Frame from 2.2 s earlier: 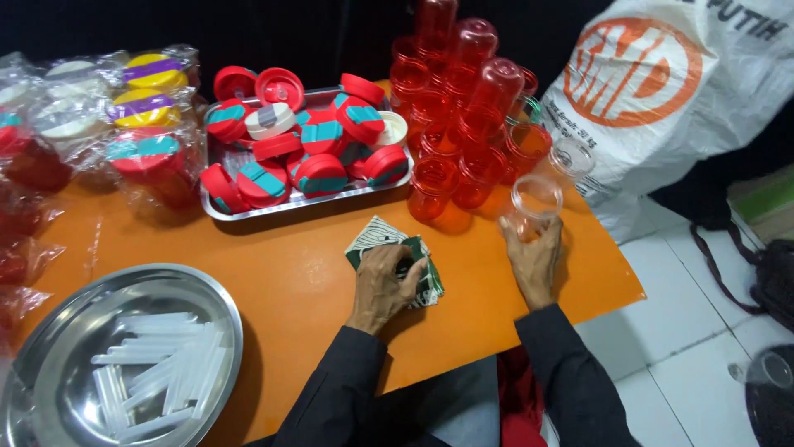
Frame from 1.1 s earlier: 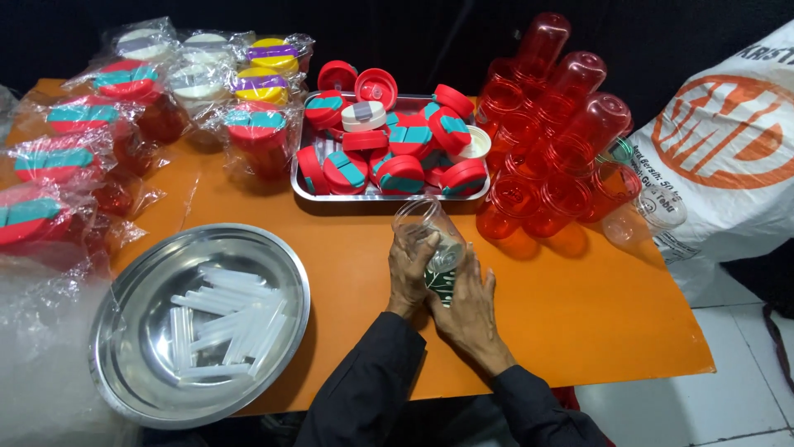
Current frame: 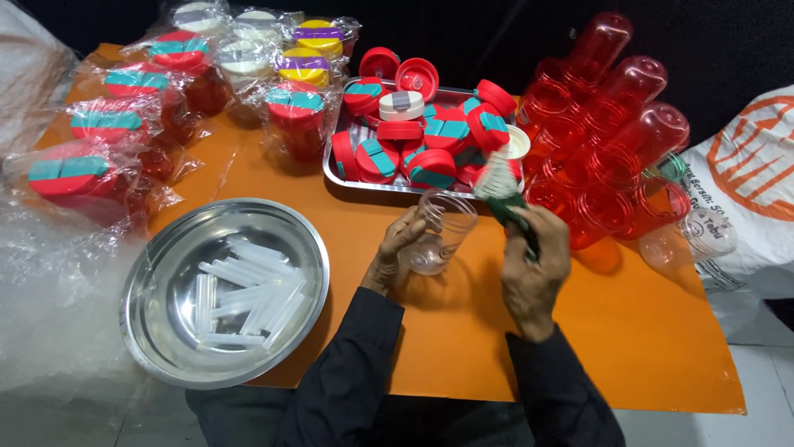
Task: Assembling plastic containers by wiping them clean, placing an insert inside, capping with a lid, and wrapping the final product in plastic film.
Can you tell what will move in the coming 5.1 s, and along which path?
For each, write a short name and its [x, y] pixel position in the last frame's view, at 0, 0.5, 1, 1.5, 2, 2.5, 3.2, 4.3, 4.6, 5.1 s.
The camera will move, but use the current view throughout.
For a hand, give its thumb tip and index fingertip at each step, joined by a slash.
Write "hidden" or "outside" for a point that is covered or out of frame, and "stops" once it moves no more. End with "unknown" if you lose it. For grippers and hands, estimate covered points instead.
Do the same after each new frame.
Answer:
clear plastic cup: [438, 232] [411, 225] [405, 230] [409, 230] [407, 229] [406, 230] [409, 236] [406, 231] [408, 237] [409, 239]
green leaf-print cloth: [507, 201] [413, 232] [395, 220] [393, 219] [392, 246] [392, 220] [406, 223] [394, 247] [400, 226] [403, 224]
left hand: [422, 223]/[437, 214] [399, 204]/[399, 199] [385, 199]/[390, 205] [386, 204]/[395, 208] [388, 206]/[390, 214] [385, 207]/[393, 208] [390, 208]/[399, 207] [382, 207]/[389, 211] [402, 206]/[396, 205] [387, 209]/[395, 212]
right hand: [516, 221]/[520, 207] [421, 248]/[415, 245] [383, 304]/[379, 240] [385, 290]/[380, 221] [400, 288]/[388, 231] [394, 281]/[383, 227] [371, 288]/[381, 224] [417, 268]/[377, 223] [382, 305]/[378, 226] [383, 299]/[385, 237]

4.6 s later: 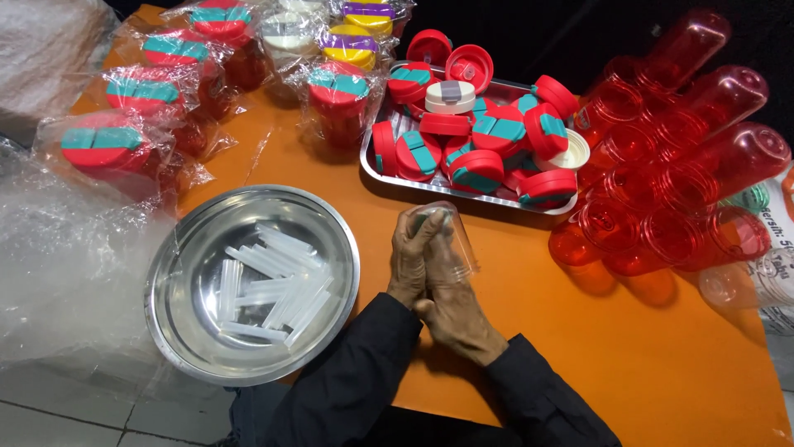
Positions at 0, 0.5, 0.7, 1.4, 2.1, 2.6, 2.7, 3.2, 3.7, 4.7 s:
clear plastic cup: [445, 243] [447, 247] [444, 238] [456, 246] [427, 228] [437, 241] [431, 239] [430, 239] [426, 242] [445, 241]
green leaf-print cloth: [440, 233] [442, 229] [435, 261] [449, 233] [532, 225] [450, 202] [443, 206] [441, 217] [436, 223] [468, 204]
left hand: [444, 211]/[435, 207] [427, 213]/[434, 215] [434, 209]/[425, 209] [456, 222]/[453, 216] [406, 199]/[412, 214] [426, 211]/[444, 199] [420, 209]/[436, 198] [414, 204]/[431, 199] [417, 204]/[435, 204] [444, 211]/[455, 210]
right hand: [413, 318]/[415, 229] [413, 308]/[420, 240] [483, 283]/[409, 280] [405, 296]/[429, 229] [546, 254]/[545, 237] [458, 238]/[454, 202] [452, 247]/[442, 214] [441, 281]/[436, 231] [439, 284]/[428, 234] [465, 241]/[476, 198]

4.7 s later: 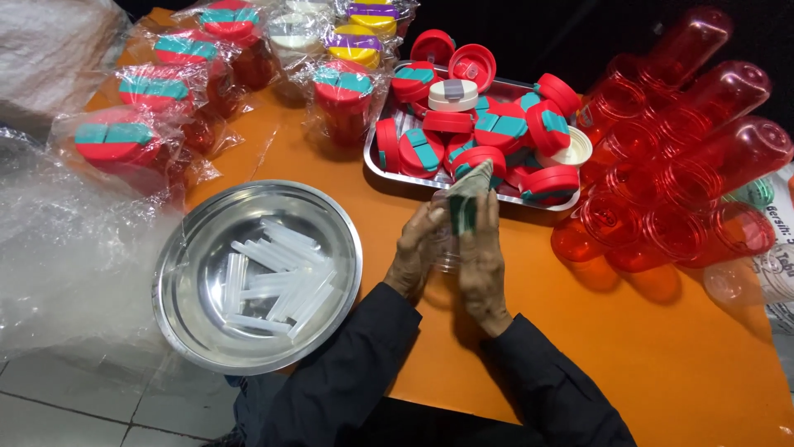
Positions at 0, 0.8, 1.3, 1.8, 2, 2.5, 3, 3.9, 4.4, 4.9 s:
clear plastic cup: [445, 235] [434, 225] [435, 225] [442, 220] [461, 226] [457, 256] [451, 228] [447, 221] [460, 265] [460, 232]
green leaf-print cloth: [468, 199] [461, 220] [458, 221] [463, 243] [474, 260] [496, 220] [491, 239] [501, 228] [505, 241] [490, 256]
left hand: [445, 205]/[456, 205] [432, 207]/[439, 205] [429, 207]/[439, 209] [429, 201]/[439, 199] [477, 247]/[453, 202] [485, 277]/[474, 230] [457, 212]/[459, 196] [438, 210]/[440, 208] [467, 252]/[472, 246] [455, 222]/[457, 214]
right hand: [465, 235]/[476, 193] [449, 253]/[459, 212] [438, 256]/[457, 216] [457, 250]/[473, 216] [486, 239]/[454, 222] [470, 247]/[465, 225] [489, 232]/[453, 227] [465, 245]/[457, 227] [495, 234]/[473, 219] [496, 223]/[447, 243]

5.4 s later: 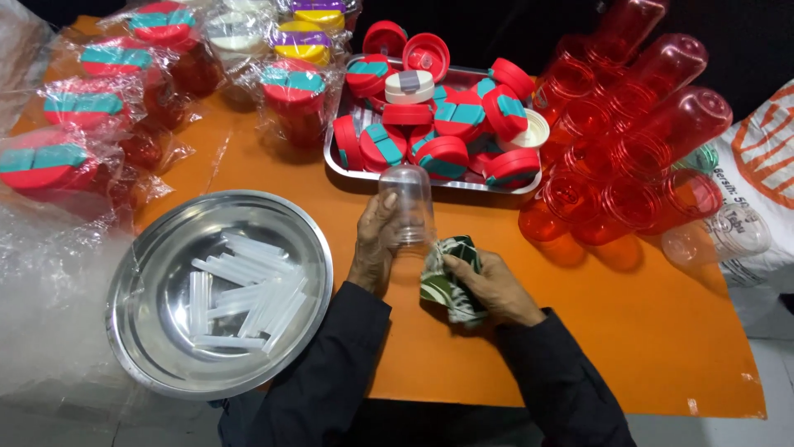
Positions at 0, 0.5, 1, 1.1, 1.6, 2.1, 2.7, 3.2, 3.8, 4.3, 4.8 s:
clear plastic cup: [406, 209] [420, 212] [437, 228] [436, 225] [479, 216] [480, 219] [466, 244] stops
green leaf-print cloth: [452, 281] [526, 294] [562, 303] stops
white lid with gray flap: [409, 86] [409, 86] [409, 86] [409, 86] [409, 86] [409, 86] [418, 90] [414, 90] [414, 90] [417, 75] [386, 167]
left hand: [393, 195]/[402, 194] [401, 197]/[404, 200] [424, 209]/[428, 202] [424, 206]/[432, 203] [434, 223]/[436, 200] [426, 213]/[426, 202] [428, 184]/[415, 158] [426, 183]/[414, 155] [420, 183]/[416, 158] [415, 187]/[406, 162] [421, 241]/[353, 197]
right hand: [435, 257]/[447, 285] [521, 290]/[554, 268] [425, 273]/[473, 199] [439, 257]/[472, 192] [477, 241]/[493, 177] [461, 237]/[493, 163] [415, 103]/[436, 73] [419, 77]/[430, 66] [397, 92]/[434, 69] [397, 78]/[433, 65] [393, 131]/[379, 147]

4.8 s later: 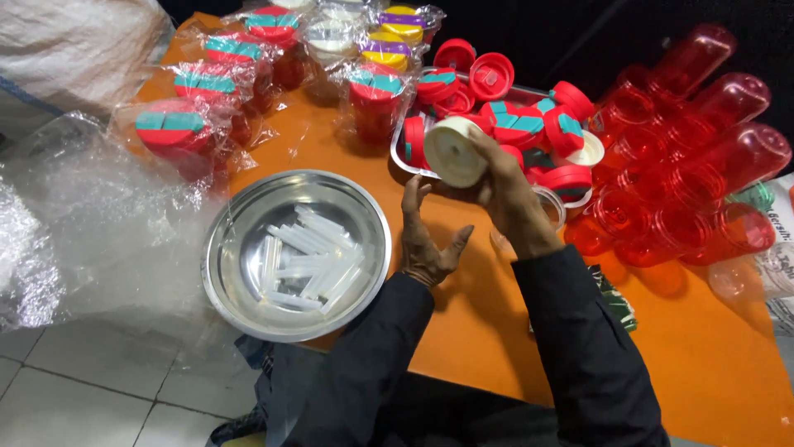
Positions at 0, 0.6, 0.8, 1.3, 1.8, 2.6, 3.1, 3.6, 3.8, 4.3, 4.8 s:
green leaf-print cloth: [610, 302] [610, 302] [610, 302] [586, 300] [533, 296] [458, 273] [430, 281] [444, 278] [441, 277] [436, 287] [467, 263]
white lid with gray flap: [455, 151] [457, 247] [454, 243] [451, 251] [449, 260] [443, 274] [436, 281] [429, 289] [423, 278] [431, 282] [439, 287]
left hand: [471, 228]/[416, 180] [479, 278]/[448, 218] [472, 273]/[441, 220] [449, 267]/[449, 230] [439, 274]/[441, 234] [439, 254]/[462, 261] [430, 259]/[454, 266] [415, 255]/[452, 261] [401, 251]/[456, 242] [423, 253]/[460, 249] [418, 255]/[458, 266]
right hand: [467, 120]/[446, 139] [493, 212]/[450, 235] [487, 287]/[491, 278] [548, 312]/[560, 285] [571, 309]/[556, 301] [455, 353]/[440, 283] [427, 344]/[451, 298] [453, 334]/[452, 287] [443, 348]/[432, 301] [440, 316]/[465, 270] [483, 285]/[485, 269]

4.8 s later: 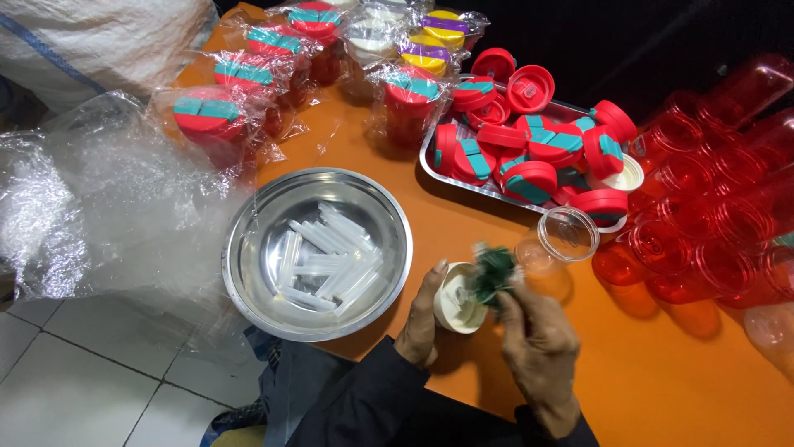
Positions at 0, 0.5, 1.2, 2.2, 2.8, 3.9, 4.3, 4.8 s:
green leaf-print cloth: [491, 276] [486, 286] [479, 284] [488, 267] [455, 309] [481, 278] [496, 266] [511, 248]
white lid with gray flap: [460, 298] [466, 311] [467, 308] [459, 292] hidden [449, 289] [459, 277] [467, 266]
left hand: [440, 262]/[481, 278] [467, 273]/[477, 302] [467, 267]/[470, 295] [453, 258]/[486, 271] [457, 296]/[443, 258] [468, 293]/[478, 265] [472, 285]/[475, 252] [462, 275]/[473, 249]
right hand: [504, 300]/[508, 284] [489, 311]/[484, 296] [480, 300]/[476, 286] [452, 345]/[456, 296] [447, 337]/[466, 292] [484, 304]/[467, 288] [500, 290]/[491, 260] [502, 275]/[489, 270]

